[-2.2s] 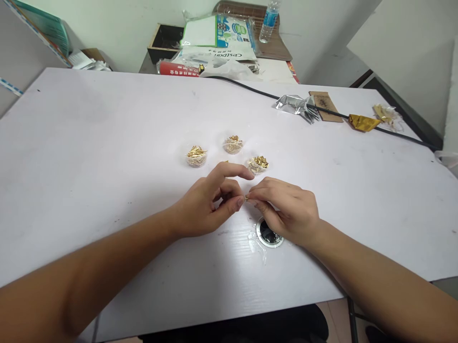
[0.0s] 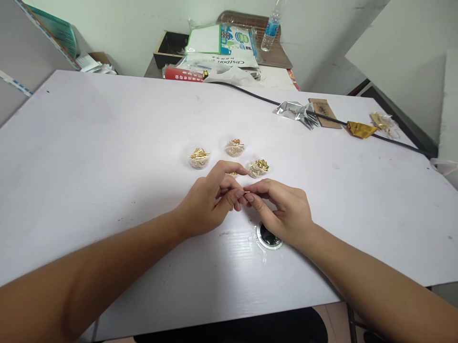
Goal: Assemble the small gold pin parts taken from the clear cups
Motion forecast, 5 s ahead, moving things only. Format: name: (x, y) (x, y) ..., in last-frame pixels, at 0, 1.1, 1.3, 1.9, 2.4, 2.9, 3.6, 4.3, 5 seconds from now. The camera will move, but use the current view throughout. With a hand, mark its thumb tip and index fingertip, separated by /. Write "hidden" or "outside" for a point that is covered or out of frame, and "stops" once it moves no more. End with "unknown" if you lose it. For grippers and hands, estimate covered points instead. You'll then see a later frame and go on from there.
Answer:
left hand: (241, 193)/(245, 177) (247, 196)/(241, 195) (248, 200)/(241, 198) (250, 199)/(247, 200) (245, 194)/(241, 203) (245, 202)/(243, 209) (244, 203)/(243, 207) (244, 205)/(243, 210) (243, 200)/(244, 206)
right hand: (250, 195)/(244, 197) (252, 197)/(248, 200) (254, 199)/(252, 205) (252, 195)/(255, 198) (250, 194)/(250, 196) (253, 196)/(249, 199) stops

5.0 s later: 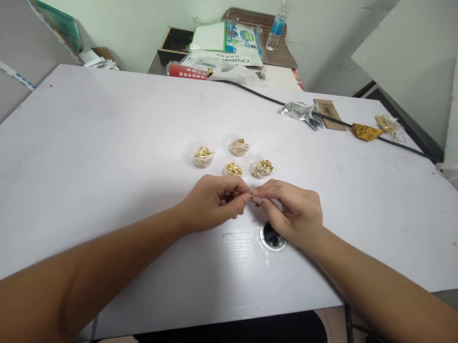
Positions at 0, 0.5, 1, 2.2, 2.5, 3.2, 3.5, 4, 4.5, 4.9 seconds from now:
left hand: (247, 201)/(248, 206) (246, 199)/(247, 206) (244, 199)/(246, 206) (245, 194)/(247, 201) (246, 195)/(248, 202) (245, 195)/(246, 204) (246, 194)/(248, 205) (245, 196)/(244, 204) (246, 198)/(242, 208) (241, 197)/(238, 211)

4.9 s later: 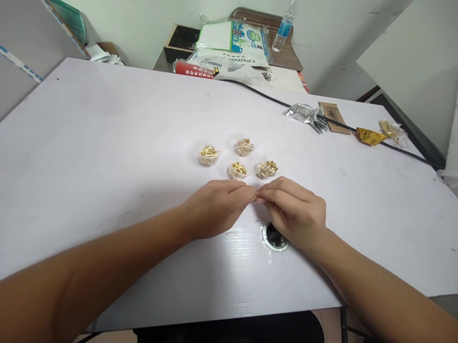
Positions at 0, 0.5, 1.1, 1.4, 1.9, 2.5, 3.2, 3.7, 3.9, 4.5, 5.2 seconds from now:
small gold pin: (256, 198) (254, 197) (256, 195) (255, 195) (257, 193) (258, 196) (262, 202) stops
left hand: (246, 196)/(243, 210) (246, 194)/(243, 205) (250, 194)/(247, 204) (249, 194)/(248, 203) (250, 192)/(248, 200) (251, 195)/(251, 203) (257, 202)/(259, 211) (263, 201)/(253, 217) (273, 205)/(257, 221) (271, 201)/(260, 222) (268, 203)/(258, 221)
right hand: (266, 194)/(254, 204) (258, 193)/(254, 200) (258, 192)/(258, 200) (258, 194)/(258, 202) (260, 194)/(258, 206) (264, 195)/(267, 216) (266, 189)/(277, 219) (267, 187)/(278, 225) (268, 185)/(280, 224) (267, 188)/(278, 230) (266, 188)/(278, 229)

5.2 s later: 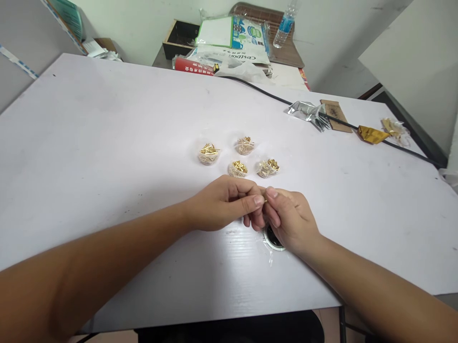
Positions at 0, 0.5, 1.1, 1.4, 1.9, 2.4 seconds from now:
left hand: (268, 202)/(258, 220) (260, 201)/(250, 215) stops
right hand: (266, 187)/(279, 228) (262, 186)/(275, 224) (261, 181)/(278, 219) (259, 184)/(282, 221) (260, 183)/(280, 223) (261, 184)/(273, 222)

